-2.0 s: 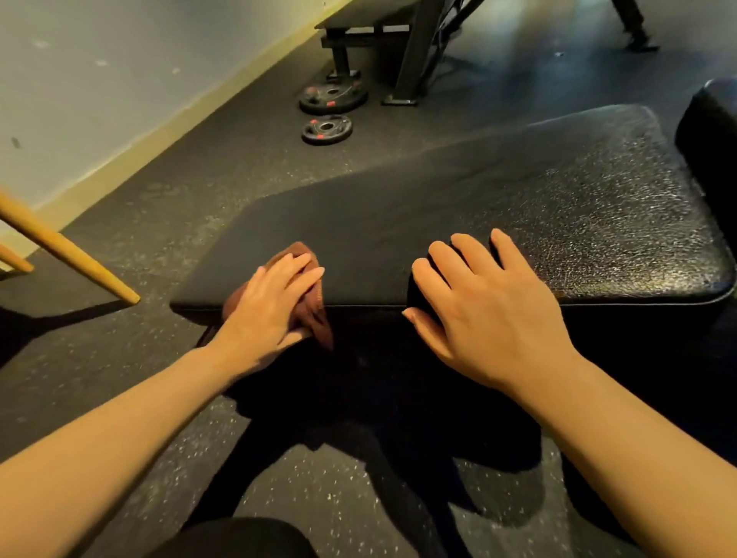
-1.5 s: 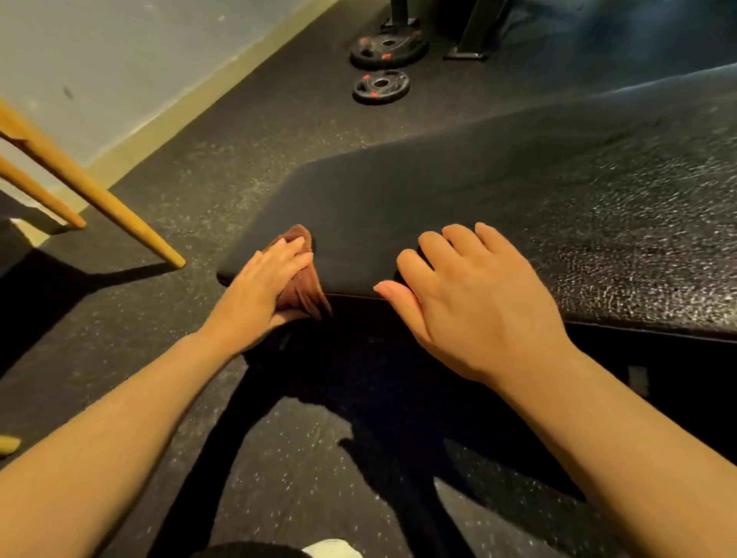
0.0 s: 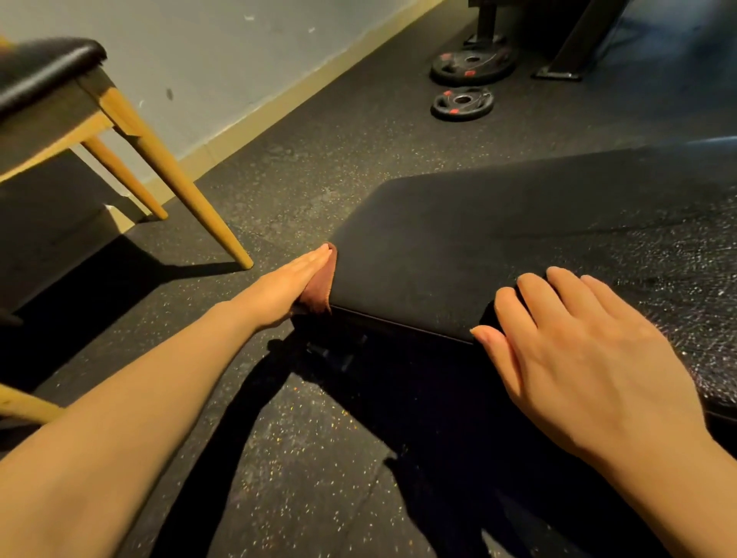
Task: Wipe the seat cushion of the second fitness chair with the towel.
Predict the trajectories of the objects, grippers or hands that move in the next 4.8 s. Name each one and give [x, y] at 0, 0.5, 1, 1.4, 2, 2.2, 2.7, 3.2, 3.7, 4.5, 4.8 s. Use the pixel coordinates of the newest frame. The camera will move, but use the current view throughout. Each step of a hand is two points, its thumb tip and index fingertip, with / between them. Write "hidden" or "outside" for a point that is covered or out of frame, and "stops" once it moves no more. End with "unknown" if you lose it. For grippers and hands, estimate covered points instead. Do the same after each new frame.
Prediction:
brown towel: [319, 282] [344, 297] [497, 328] [355, 304] [626, 346] [632, 367] outside outside outside outside outside
left hand: [340, 290]/[346, 261] [323, 324]/[344, 251] [513, 364]/[553, 295] [324, 326]/[362, 271] [679, 426]/[719, 319] [634, 419]/[682, 315] outside outside outside outside outside
right hand: [491, 309]/[531, 310] [486, 318]/[528, 305] [626, 390]/[634, 328] [600, 393]/[635, 327] outside outside outside unknown

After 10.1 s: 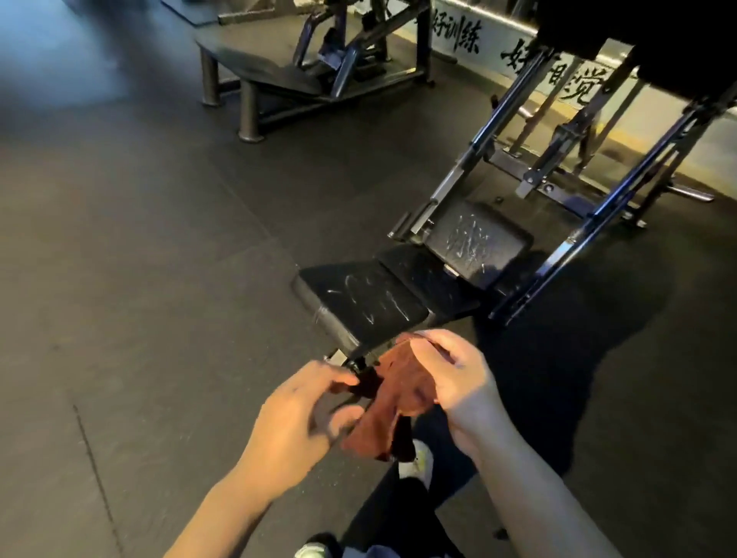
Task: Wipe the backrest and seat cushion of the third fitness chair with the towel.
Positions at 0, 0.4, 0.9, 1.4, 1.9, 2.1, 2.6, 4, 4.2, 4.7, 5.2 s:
brown towel: [394, 394] [445, 293] [440, 300] [361, 308] [335, 302] [331, 299] [318, 278] [323, 283] [327, 286] [325, 295] [335, 310]
left hand: [367, 411]/[360, 381] [446, 311]/[439, 287] [428, 304]/[415, 303] [329, 315]/[335, 308] [344, 312]/[322, 304] [342, 305]/[319, 302] [312, 277]/[290, 271] [301, 266]/[294, 266] [305, 266]/[298, 268] [341, 301]/[314, 293] [355, 315]/[333, 313]
right hand: [412, 343]/[400, 340] [450, 271]/[440, 269] [451, 270]/[444, 264] [376, 283]/[373, 284] [348, 283]/[345, 283] [346, 272]/[337, 272] [327, 258]/[327, 262] [322, 258]/[328, 261] [323, 258]/[327, 262] [328, 263]/[331, 263] [327, 289]/[316, 281]

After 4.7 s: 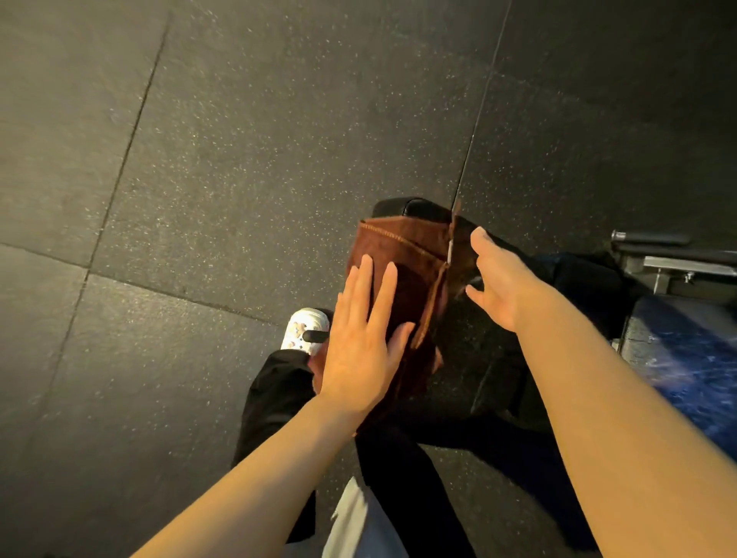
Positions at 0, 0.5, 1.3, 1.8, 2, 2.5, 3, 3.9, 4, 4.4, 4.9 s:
brown towel: [397, 288] [381, 327] [375, 310] [376, 307] [376, 312] [384, 354] [354, 387] [356, 413] [357, 423] [449, 386] [440, 407]
left hand: [407, 322]/[387, 265] [396, 365]/[373, 325] [378, 367]/[375, 321] [388, 364]/[379, 324] [391, 370]/[386, 334] [376, 391]/[372, 373] [314, 472]/[296, 447] [318, 473]/[318, 445] [325, 469]/[324, 441] [409, 411]/[410, 389] [412, 391]/[417, 370]
right hand: [473, 235]/[482, 230] [407, 287]/[415, 249] [402, 291]/[414, 259] [403, 284]/[411, 245] [406, 296]/[411, 245] [403, 299]/[408, 258] [318, 398]/[327, 350] [320, 370]/[341, 352] [335, 387]/[348, 371] [432, 385]/[470, 372] [419, 413]/[440, 372]

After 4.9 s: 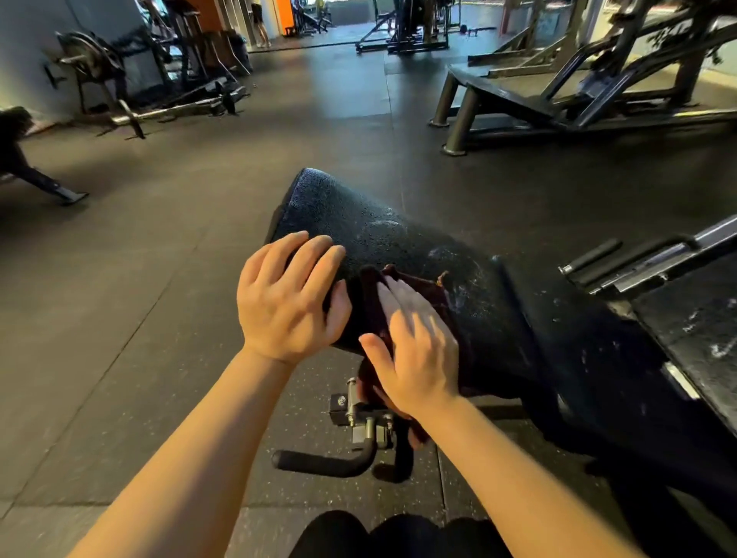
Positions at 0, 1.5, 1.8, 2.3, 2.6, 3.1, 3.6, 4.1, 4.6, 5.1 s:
brown towel: [401, 328] [481, 348] [406, 335] [547, 399] [551, 323] [354, 308] [514, 362] [403, 328] [533, 387] [404, 337]
left hand: [336, 269]/[332, 243] [337, 275]/[336, 251] [335, 275]/[335, 249] [335, 277]/[337, 250] [341, 285]/[340, 249] [306, 260]/[305, 226] [294, 281]/[306, 230] [292, 281]/[305, 234] [296, 280]/[307, 236] [289, 281]/[302, 232]
right hand: [366, 318]/[383, 288] [455, 360]/[461, 322] [385, 365]/[403, 303] [544, 358]/[552, 378] [590, 234]/[574, 269] [330, 309]/[329, 277] [532, 350]/[519, 344] [388, 364]/[372, 313] [523, 410]/[530, 357] [364, 353]/[382, 287]

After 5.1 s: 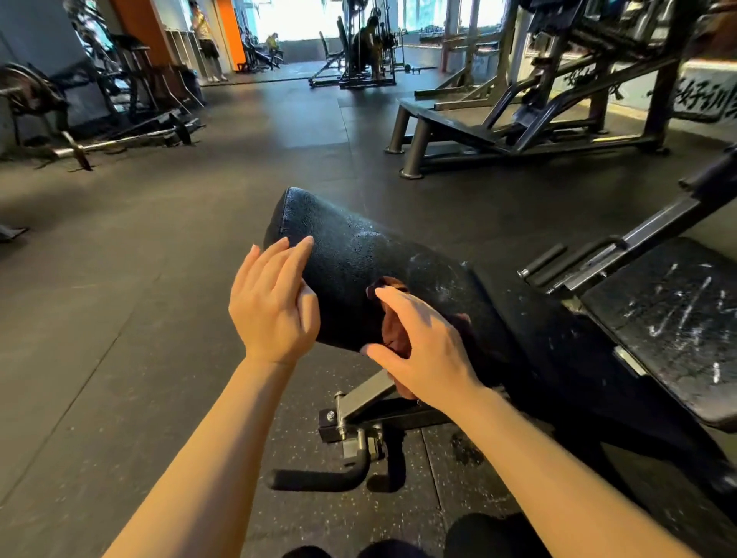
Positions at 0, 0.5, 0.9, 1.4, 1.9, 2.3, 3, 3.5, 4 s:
brown towel: [401, 328] [419, 334] [354, 316] [518, 371] [529, 376] [520, 361] [512, 368] [586, 401] [522, 365]
left hand: [295, 283]/[303, 238] [295, 282]/[305, 240] [293, 284]/[298, 255] [453, 341]/[442, 314] [440, 323]/[438, 307] [489, 359]/[486, 335] [490, 358]/[486, 327] [506, 360]/[503, 329] [496, 361]/[499, 332]
right hand: [365, 347]/[378, 285] [412, 366]/[395, 303] [344, 345]/[337, 296] [513, 422]/[521, 355] [499, 382]/[520, 321] [494, 386]/[504, 321] [504, 403]/[504, 340] [576, 436]/[576, 362] [494, 392]/[508, 332]

